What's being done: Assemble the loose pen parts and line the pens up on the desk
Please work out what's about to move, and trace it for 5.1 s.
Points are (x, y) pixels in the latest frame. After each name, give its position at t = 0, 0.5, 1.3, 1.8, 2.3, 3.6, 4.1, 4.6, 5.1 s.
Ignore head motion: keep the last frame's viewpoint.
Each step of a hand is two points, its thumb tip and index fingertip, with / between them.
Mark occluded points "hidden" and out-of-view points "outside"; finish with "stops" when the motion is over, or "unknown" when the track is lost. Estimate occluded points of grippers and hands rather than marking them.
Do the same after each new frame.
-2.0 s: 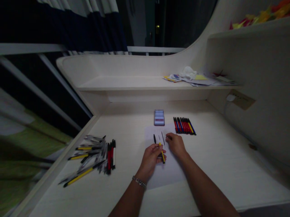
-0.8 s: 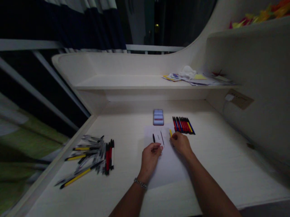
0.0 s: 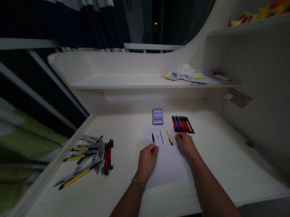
yellow pen barrel: (169, 137) (169, 137) (169, 134) (153, 144) (156, 145) (157, 146) stops
thin ink refill: (162, 137) (162, 137) (162, 137) (162, 137) (162, 137) (161, 138) (161, 136) (167, 127) (159, 134)
left hand: (159, 148)/(159, 149) (159, 148)/(159, 150) (160, 146)/(160, 147) (155, 142)/(157, 144) (159, 144)/(160, 143) (160, 145)/(161, 144) stops
right hand: (177, 136)/(175, 137) (176, 137)/(174, 138) (169, 138)/(170, 140) (164, 138)/(163, 138) (166, 137)/(165, 137) (163, 136)/(162, 136) (165, 139)/(164, 137) (167, 126)/(166, 126) (158, 135)/(158, 137)

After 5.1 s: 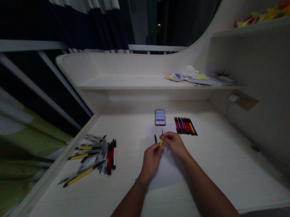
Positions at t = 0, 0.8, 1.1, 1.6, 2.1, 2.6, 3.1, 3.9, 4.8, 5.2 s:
black pen grip tip: (155, 139) (155, 139) (155, 139) (155, 139) (155, 139) (155, 139) (155, 137) (172, 127) (164, 135) (164, 135)
right hand: (162, 136)/(162, 138) (162, 137)/(162, 137) (163, 138)/(163, 138) (170, 128)/(170, 128) (169, 129)/(169, 128) (162, 138)/(161, 138) (155, 140)/(158, 140) (173, 125)/(174, 124) (163, 134)/(164, 133) (162, 136)/(162, 135)

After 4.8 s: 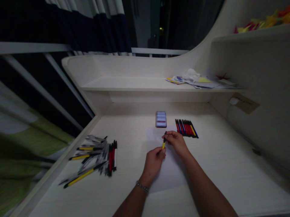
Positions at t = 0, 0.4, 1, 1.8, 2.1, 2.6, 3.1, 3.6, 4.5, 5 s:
yellow pen barrel: (163, 149) (163, 153) (162, 153) (163, 154) (163, 154) (164, 155) (164, 154) (164, 155) (174, 139) (184, 138)
black pen grip tip: (165, 137) (165, 137) (164, 137) (164, 138) (163, 138) (164, 138) (163, 138) (165, 139) (162, 144) (176, 149)
left hand: (166, 149)/(167, 153) (167, 149)/(168, 152) (167, 149)/(166, 154) (168, 150)/(168, 155) (167, 150)/(167, 154) (168, 150)/(167, 155) (168, 151)/(167, 154) (168, 151)/(168, 155) (170, 154)/(170, 149) (168, 159)/(170, 159)
right hand: (165, 136)/(165, 135) (164, 138)/(163, 136) (164, 135)/(163, 137) (164, 135)/(162, 137) (164, 135)/(161, 136) (163, 136)/(162, 138) (163, 136)/(161, 137) (164, 136)/(163, 139) (181, 134)/(178, 136) (189, 128)/(186, 136)

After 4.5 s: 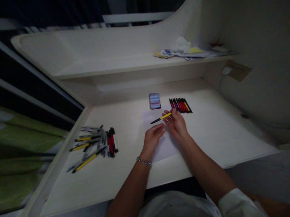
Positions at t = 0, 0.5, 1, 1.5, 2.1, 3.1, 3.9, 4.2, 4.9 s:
yellow pen barrel: (167, 115) (177, 113) (176, 112) (175, 112) (166, 112) (164, 112) (165, 112) (174, 107) (175, 114)
black pen grip tip: (155, 121) (171, 125) (169, 124) (170, 124) (156, 115) (156, 115) (157, 115) (167, 115) (165, 127)
left hand: (165, 129)/(165, 125) (164, 134)/(166, 134) (164, 134)/(165, 134) (162, 133)/(164, 132) (156, 131)/(157, 128) (156, 131)/(157, 127) (156, 131)/(157, 127) (156, 131)/(156, 127) (166, 131)/(165, 126)
right hand: (173, 108)/(171, 112) (181, 104)/(179, 111) (181, 103)/(178, 110) (178, 102)/(174, 109) (163, 107)/(162, 112) (156, 115)/(156, 115) (156, 113)/(157, 114) (167, 103)/(166, 108) (180, 106)/(175, 112)

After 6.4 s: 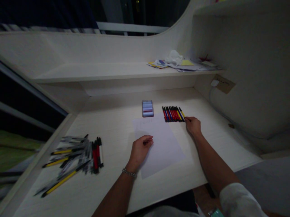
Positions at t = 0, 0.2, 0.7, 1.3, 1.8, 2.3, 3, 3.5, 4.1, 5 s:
white pen barrel: (101, 156) (101, 156) (101, 156) (101, 150) (105, 150) (152, 142) (156, 142) (156, 142) (151, 143) (154, 147)
black pen grip tip: (100, 141) (100, 141) (100, 141) (100, 142) (104, 140) (150, 130) (153, 129) (153, 129) (150, 128) (152, 130)
left hand: (153, 142)/(153, 138) (153, 142)/(153, 138) (152, 141)/(153, 139) (104, 149)/(102, 151) (106, 151)/(103, 154) (152, 139)/(148, 141) (147, 139)/(149, 142) (147, 139)/(149, 142) (155, 136)/(154, 137) (157, 137)/(158, 138)
right hand: (186, 119)/(185, 118) (185, 118)/(183, 117) (169, 128)/(166, 126) (160, 138)/(157, 135) (160, 138)/(158, 135) (160, 138)/(158, 134) (161, 135)/(158, 134) (149, 130)/(155, 128) (150, 126)/(149, 128) (152, 125)/(151, 128)

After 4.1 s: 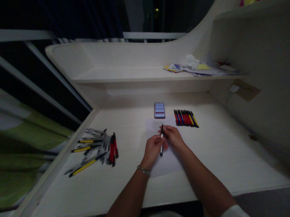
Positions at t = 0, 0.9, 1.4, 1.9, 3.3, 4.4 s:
white pen barrel: (162, 144) (165, 148) (165, 148) (165, 149) (163, 157) (164, 161)
black pen grip tip: (162, 129) (164, 132) (164, 132) (165, 132) (168, 123) (160, 134)
left hand: (167, 138)/(165, 139) (169, 139)/(169, 140) (170, 140)/(168, 139) (170, 140)/(166, 137) (168, 146)/(166, 143) (168, 150)/(166, 149)
right hand: (163, 127)/(160, 129) (164, 127)/(163, 129) (164, 127)/(164, 129) (164, 127)/(163, 129) (167, 121)/(166, 121) (165, 132)/(164, 134)

